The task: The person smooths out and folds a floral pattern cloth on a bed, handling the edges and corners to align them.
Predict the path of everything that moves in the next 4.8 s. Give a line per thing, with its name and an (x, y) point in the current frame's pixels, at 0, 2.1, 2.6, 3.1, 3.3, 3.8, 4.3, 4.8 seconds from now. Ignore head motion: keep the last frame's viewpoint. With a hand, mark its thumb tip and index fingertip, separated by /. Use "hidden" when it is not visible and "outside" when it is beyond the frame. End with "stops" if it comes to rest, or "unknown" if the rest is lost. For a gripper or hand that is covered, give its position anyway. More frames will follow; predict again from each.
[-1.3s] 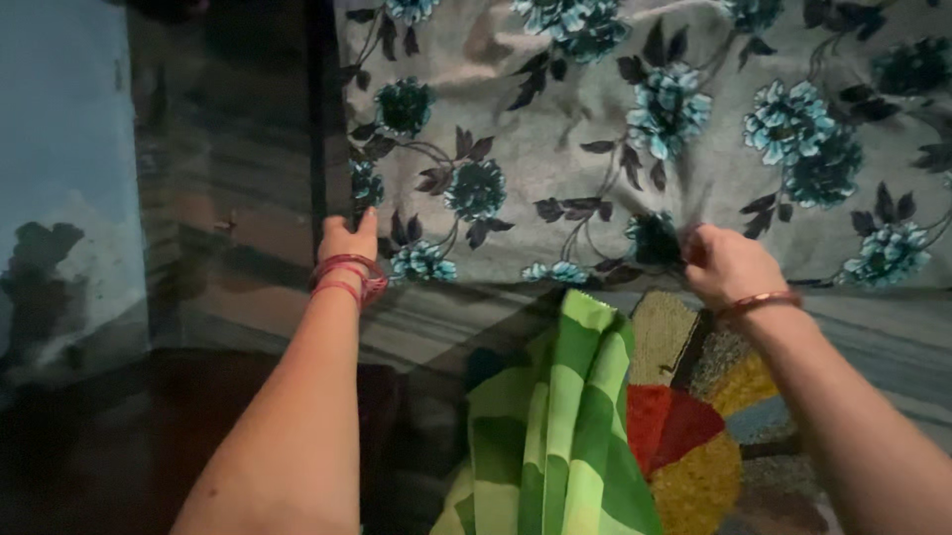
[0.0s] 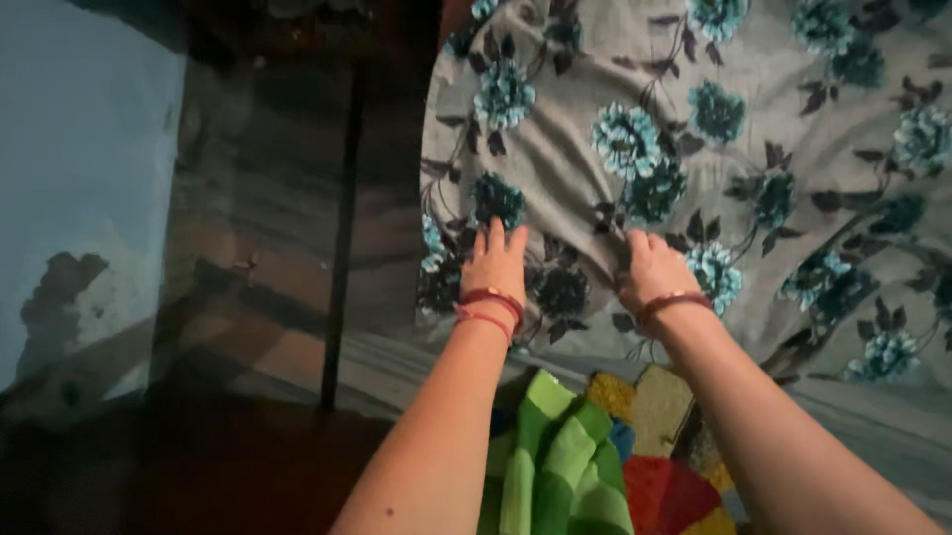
grey bedsheet with teal flowers: (684, 178) (701, 105) outside outside outside outside outside outside
left hand: (509, 267)/(520, 227) outside outside outside outside outside unknown
right hand: (631, 280)/(632, 235) outside unknown

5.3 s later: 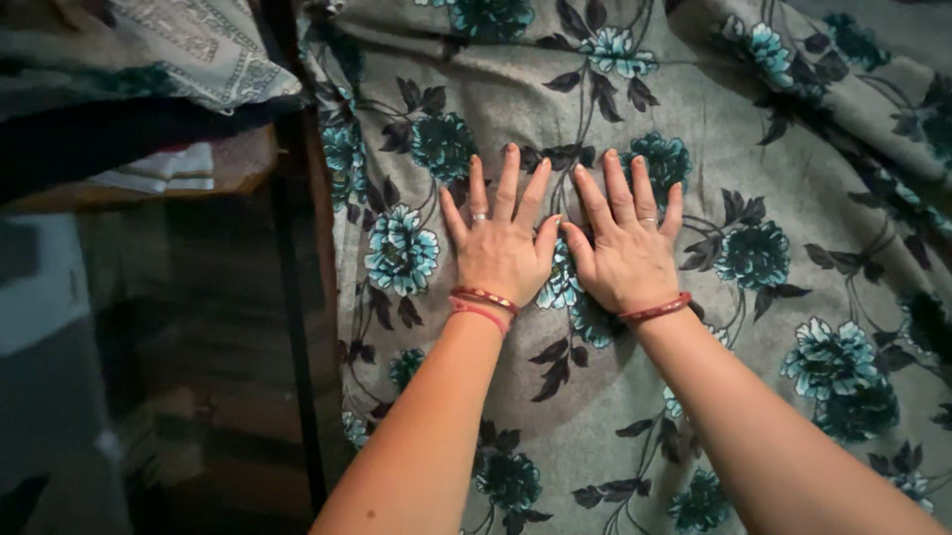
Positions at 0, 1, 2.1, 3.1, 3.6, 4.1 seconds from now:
grey bedsheet with teal flowers: (640, 267) (632, 314) (581, 393) (556, 452) (566, 449) (634, 424)
left hand: (555, 219)/(544, 162) (428, 375)/(396, 357) (475, 427)/(447, 397) outside outside (505, 515)/(450, 489)
right hand: (567, 229)/(582, 169) (528, 325)/(519, 286) (443, 326)/(433, 302) (450, 334)/(446, 301) (426, 366)/(375, 326) (506, 503)/(481, 464)

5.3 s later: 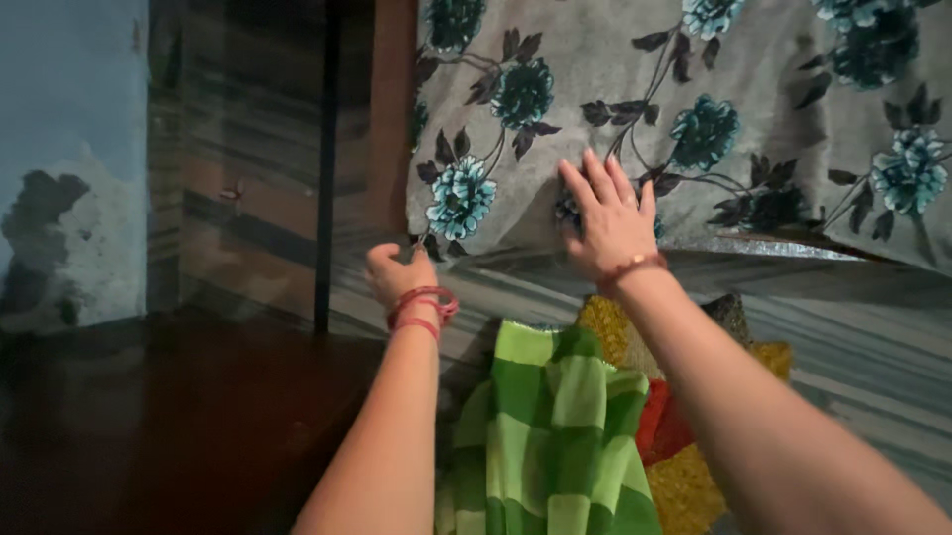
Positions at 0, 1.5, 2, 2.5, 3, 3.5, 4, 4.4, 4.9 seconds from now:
grey bedsheet with teal flowers: (677, 126) (715, 130) (706, 127) (701, 108) (723, 103) (775, 110) (786, 125) (797, 127) (765, 129)
left hand: (417, 248)/(395, 248) (466, 208)/(469, 225) (440, 161)/(455, 192) (418, 110)/(435, 103) (523, 138)/(511, 80) (603, 189)/(587, 123) (776, 205)/(811, 149) (779, 209)/(809, 155) (774, 214)/(793, 163)
right hand: (566, 230)/(569, 163) (663, 225)/(646, 240) (669, 197)/(632, 207) (675, 166)/(664, 149) (659, 184)/(700, 177) (759, 202)/(776, 192) (893, 248)/(926, 262) (944, 267)/(944, 267) (939, 301)/(935, 293)

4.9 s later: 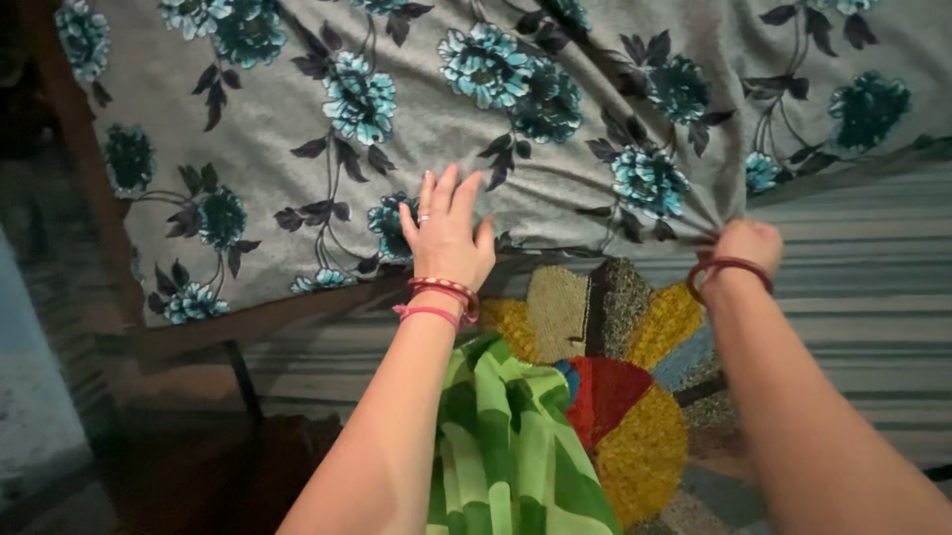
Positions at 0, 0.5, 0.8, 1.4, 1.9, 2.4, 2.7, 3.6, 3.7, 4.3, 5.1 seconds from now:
grey bedsheet with teal flowers: (476, 134) (468, 133) (472, 136) (472, 135) (467, 145) (464, 146) (468, 141) (504, 104) (507, 104) (568, 9) outside
left hand: (486, 225)/(473, 176) (430, 231)/(433, 232) (445, 230)/(446, 242) (462, 230)/(473, 227) (466, 247)/(488, 236) (420, 222)/(444, 213) (383, 217)/(418, 187) (551, 190)/(550, 133) (551, 194)/(550, 137) (606, 149)/(601, 103) (820, 53)/outside
right hand: (732, 226)/(729, 218) (682, 212)/(689, 206) (595, 191)/(591, 206) (613, 200)/(601, 203) (625, 167)/(589, 154) (615, 180)/(591, 159) (620, 186)/(605, 165) (566, 190)/(584, 130) (566, 193)/(583, 133) (852, 121)/(874, 114) (935, 22)/outside

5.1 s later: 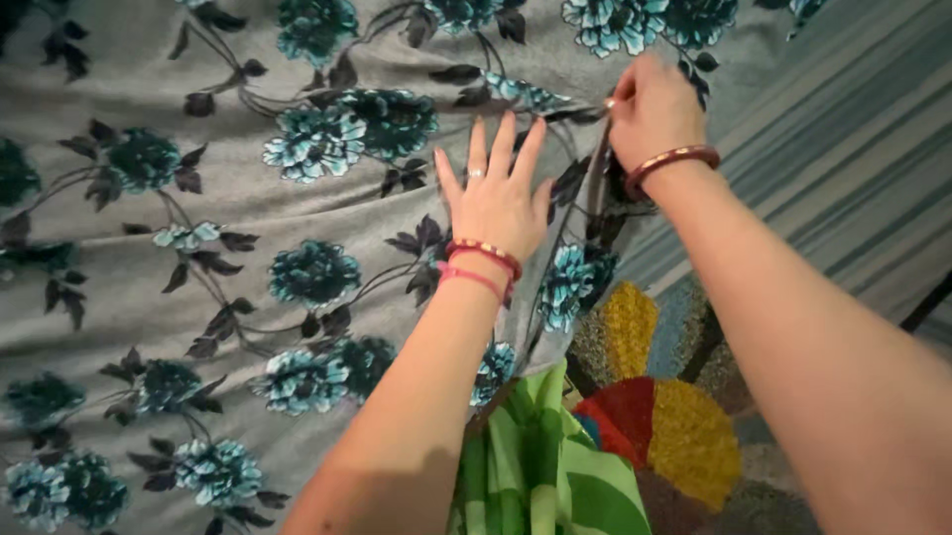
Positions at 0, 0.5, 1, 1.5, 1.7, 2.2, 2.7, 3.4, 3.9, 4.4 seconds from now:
grey bedsheet with teal flowers: (342, 223) (351, 173) (369, 184) (457, 145) (475, 133) (506, 118) (429, 210) (393, 311) (416, 325) (412, 284)
left hand: (542, 190)/(534, 127) (590, 176)/(584, 96) (653, 183)/(628, 101) (687, 15)/outside outside (582, 29)/outside (569, 24)/outside (532, 333)/(520, 315) (556, 356)/(549, 346) (504, 318)/(513, 300)
right hand: (615, 98)/(630, 88) (675, 61)/(698, 54) (753, 77)/(763, 83) (772, 57)/(794, 51) (833, 11)/(858, 1) outside outside (634, 294)/(623, 261) (633, 270)/(624, 270) (599, 231)/(590, 236)

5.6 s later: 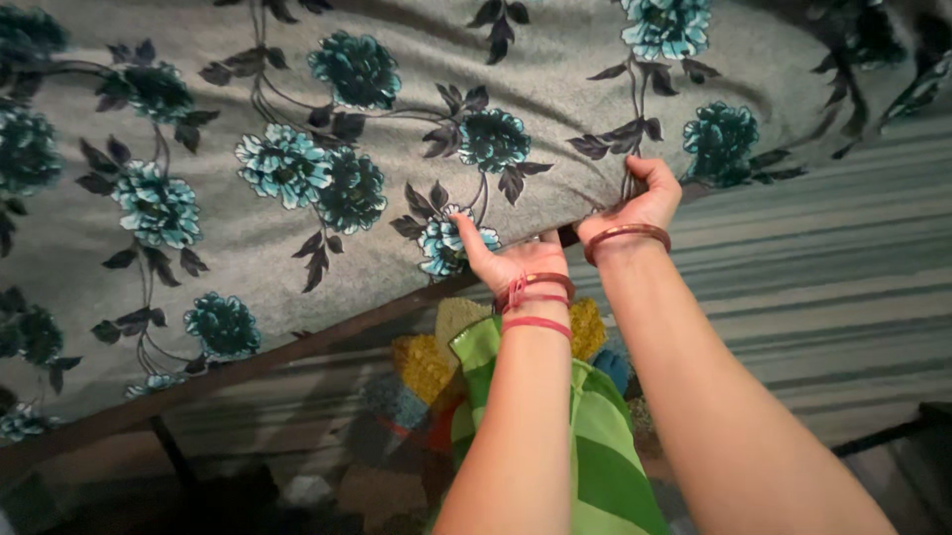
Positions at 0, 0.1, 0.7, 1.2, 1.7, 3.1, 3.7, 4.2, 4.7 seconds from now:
grey bedsheet with teal flowers: (394, 149) (394, 149) (399, 139) (410, 133) (446, 85) (185, 108) (314, 2) outside outside
left hand: (455, 218)/(488, 191) (453, 218)/(486, 193) (481, 210)/(512, 206) (546, 185)/(528, 134) (562, 169)/(544, 127) (400, 191)/(409, 158) (554, 97)/(553, 91) (639, 27)/(657, 6) outside
right hand: (632, 157)/(613, 139) (629, 160)/(613, 146) (639, 167)/(659, 166) (553, 176)/(560, 116) (588, 164)/(590, 110) (430, 193)/(447, 160) (610, 102)/(672, 69) (689, 107)/(710, 98) (841, 39)/(920, 2)

